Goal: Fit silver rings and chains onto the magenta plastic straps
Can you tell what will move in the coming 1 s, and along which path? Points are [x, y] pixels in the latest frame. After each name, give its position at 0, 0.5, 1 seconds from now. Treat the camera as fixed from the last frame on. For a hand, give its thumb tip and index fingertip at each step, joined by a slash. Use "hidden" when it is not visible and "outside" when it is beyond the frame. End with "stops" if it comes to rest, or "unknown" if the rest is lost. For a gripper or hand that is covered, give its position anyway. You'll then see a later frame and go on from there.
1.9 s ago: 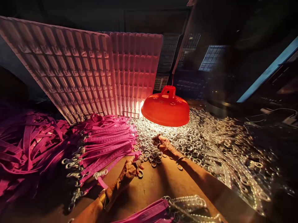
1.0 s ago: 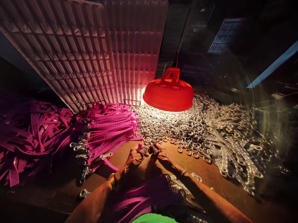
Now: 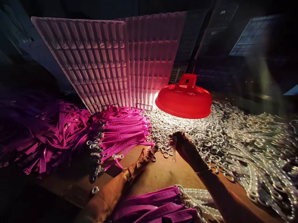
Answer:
silver ring: [153, 159] [157, 151] hidden
silver chain piece: [174, 151] [163, 151] [161, 156]
right hand: [174, 132]/[173, 137] [161, 150]/[162, 152] [159, 152]/[162, 156]

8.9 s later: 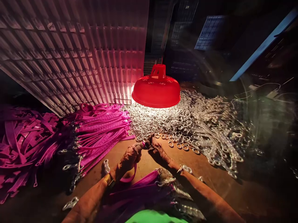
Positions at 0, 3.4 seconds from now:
left hand: [143, 146]/[140, 153] [118, 140]/[119, 143]

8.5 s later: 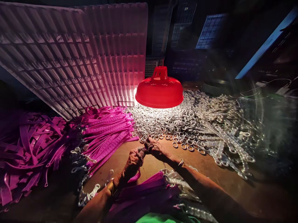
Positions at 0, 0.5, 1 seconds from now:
magenta plastic strap: [136, 176] [137, 190] [114, 206]
left hand: [148, 149]/[147, 155] [155, 173]/[145, 181] [158, 197]/[154, 219]
right hand: [146, 143]/[147, 146] [154, 190]/[151, 176] [155, 200]/[157, 209]

